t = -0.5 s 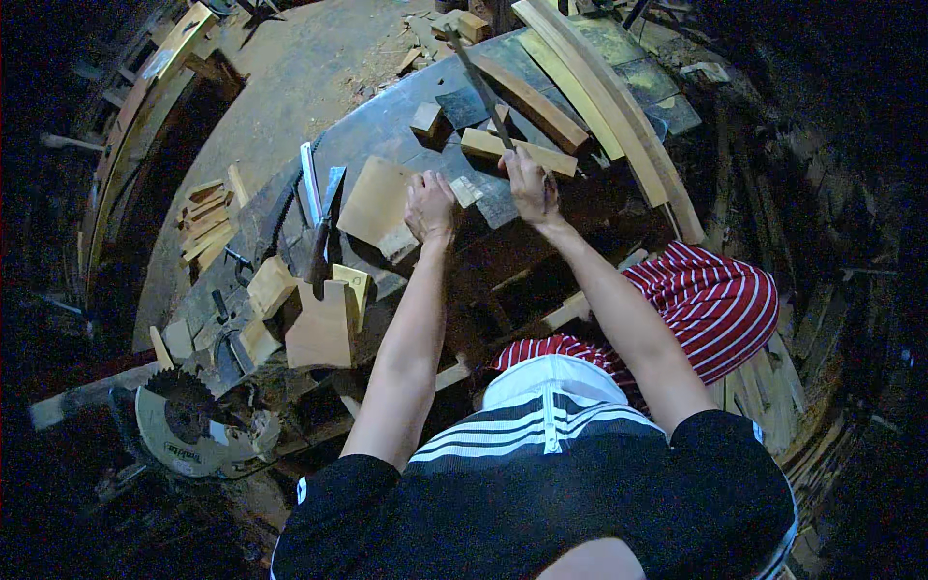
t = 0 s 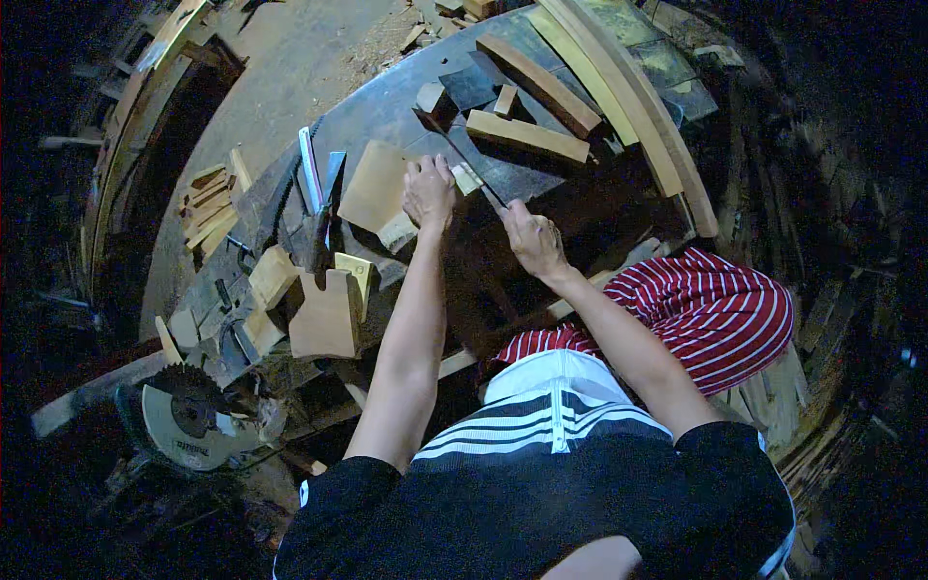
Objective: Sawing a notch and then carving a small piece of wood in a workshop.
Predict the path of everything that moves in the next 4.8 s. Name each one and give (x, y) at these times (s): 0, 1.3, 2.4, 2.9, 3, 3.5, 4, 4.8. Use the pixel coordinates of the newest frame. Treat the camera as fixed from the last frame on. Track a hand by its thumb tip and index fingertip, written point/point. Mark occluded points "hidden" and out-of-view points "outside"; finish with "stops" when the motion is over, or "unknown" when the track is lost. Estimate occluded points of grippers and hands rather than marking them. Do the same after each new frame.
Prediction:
thin-bladed hand saw: (473, 175) (480, 181) (475, 179) (478, 180) (493, 201) (486, 193) (473, 167) (485, 182)
right hand: (502, 220)/(506, 215) (502, 215)/(509, 212) (506, 218)/(517, 220) (510, 225)/(519, 227) (519, 240)/(528, 244) (512, 231)/(520, 232) (499, 205)/(507, 206) (514, 219)/(526, 226)

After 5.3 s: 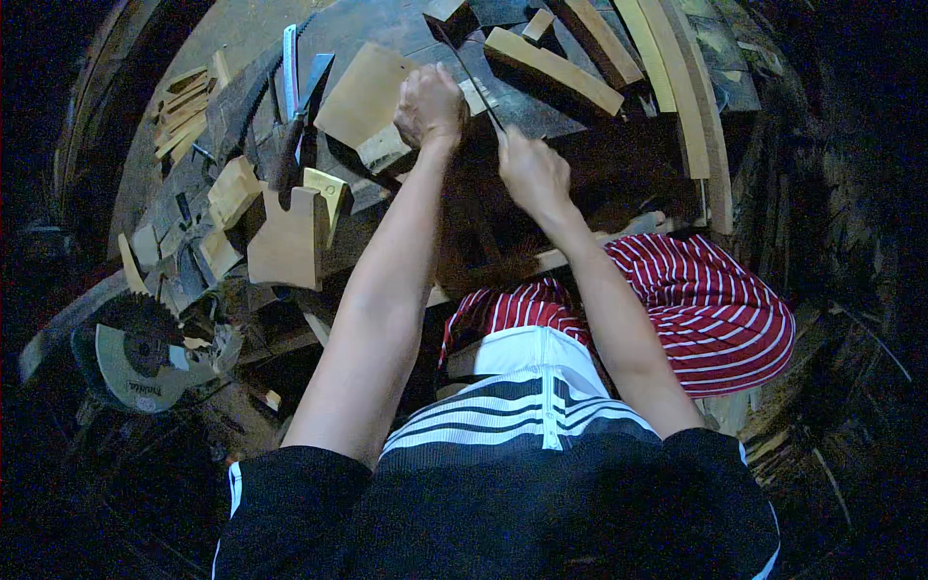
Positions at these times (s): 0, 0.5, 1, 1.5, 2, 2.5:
thin-bladed hand saw: (478, 93) (477, 83) (480, 83) (477, 92) (486, 117) (500, 142)
right hand: (506, 143)/(515, 151) (502, 130)/(512, 140) (504, 127)/(513, 136) (502, 139)/(514, 146) (510, 168)/(519, 175) (518, 188)/(529, 196)

